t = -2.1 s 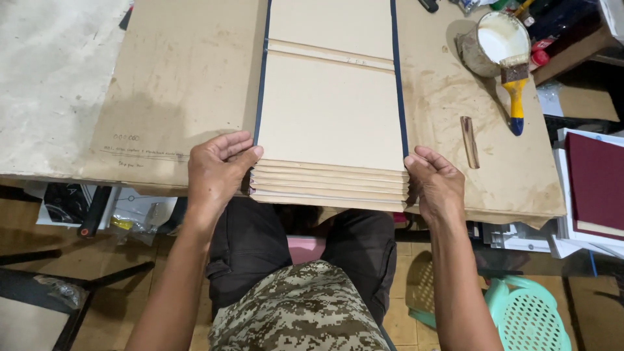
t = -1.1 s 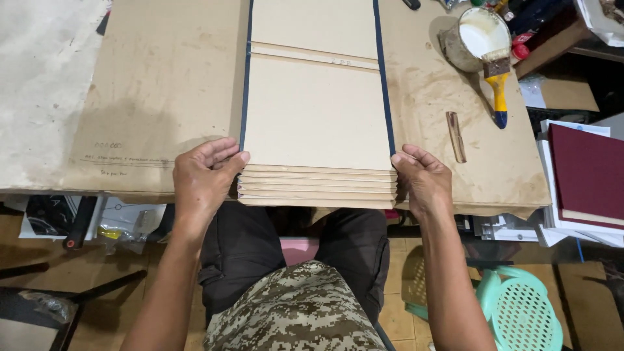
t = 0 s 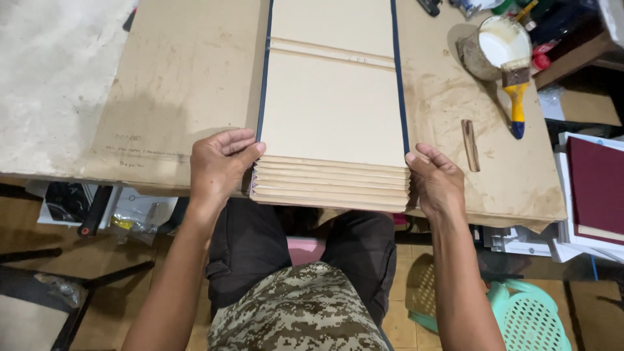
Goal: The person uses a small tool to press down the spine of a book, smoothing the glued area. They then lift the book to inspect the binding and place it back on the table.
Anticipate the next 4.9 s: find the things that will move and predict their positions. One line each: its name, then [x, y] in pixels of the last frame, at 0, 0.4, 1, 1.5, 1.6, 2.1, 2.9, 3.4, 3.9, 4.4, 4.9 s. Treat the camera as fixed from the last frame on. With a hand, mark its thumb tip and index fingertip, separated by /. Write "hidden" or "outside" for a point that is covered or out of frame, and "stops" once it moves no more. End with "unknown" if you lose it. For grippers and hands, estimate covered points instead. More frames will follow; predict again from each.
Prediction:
left hand: [264, 146]/[249, 131] [263, 145]/[245, 130] [263, 142]/[247, 128] stops

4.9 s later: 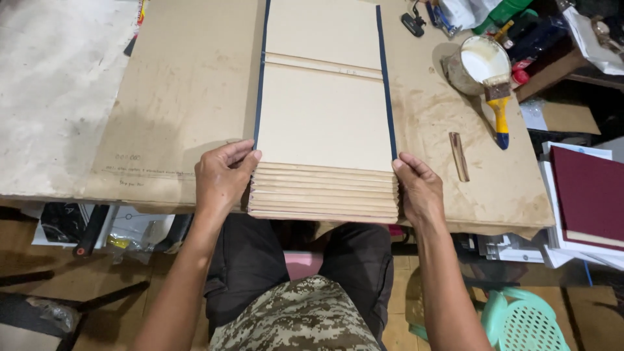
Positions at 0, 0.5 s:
left hand: [257, 154]/[251, 143] [258, 154]/[263, 159]

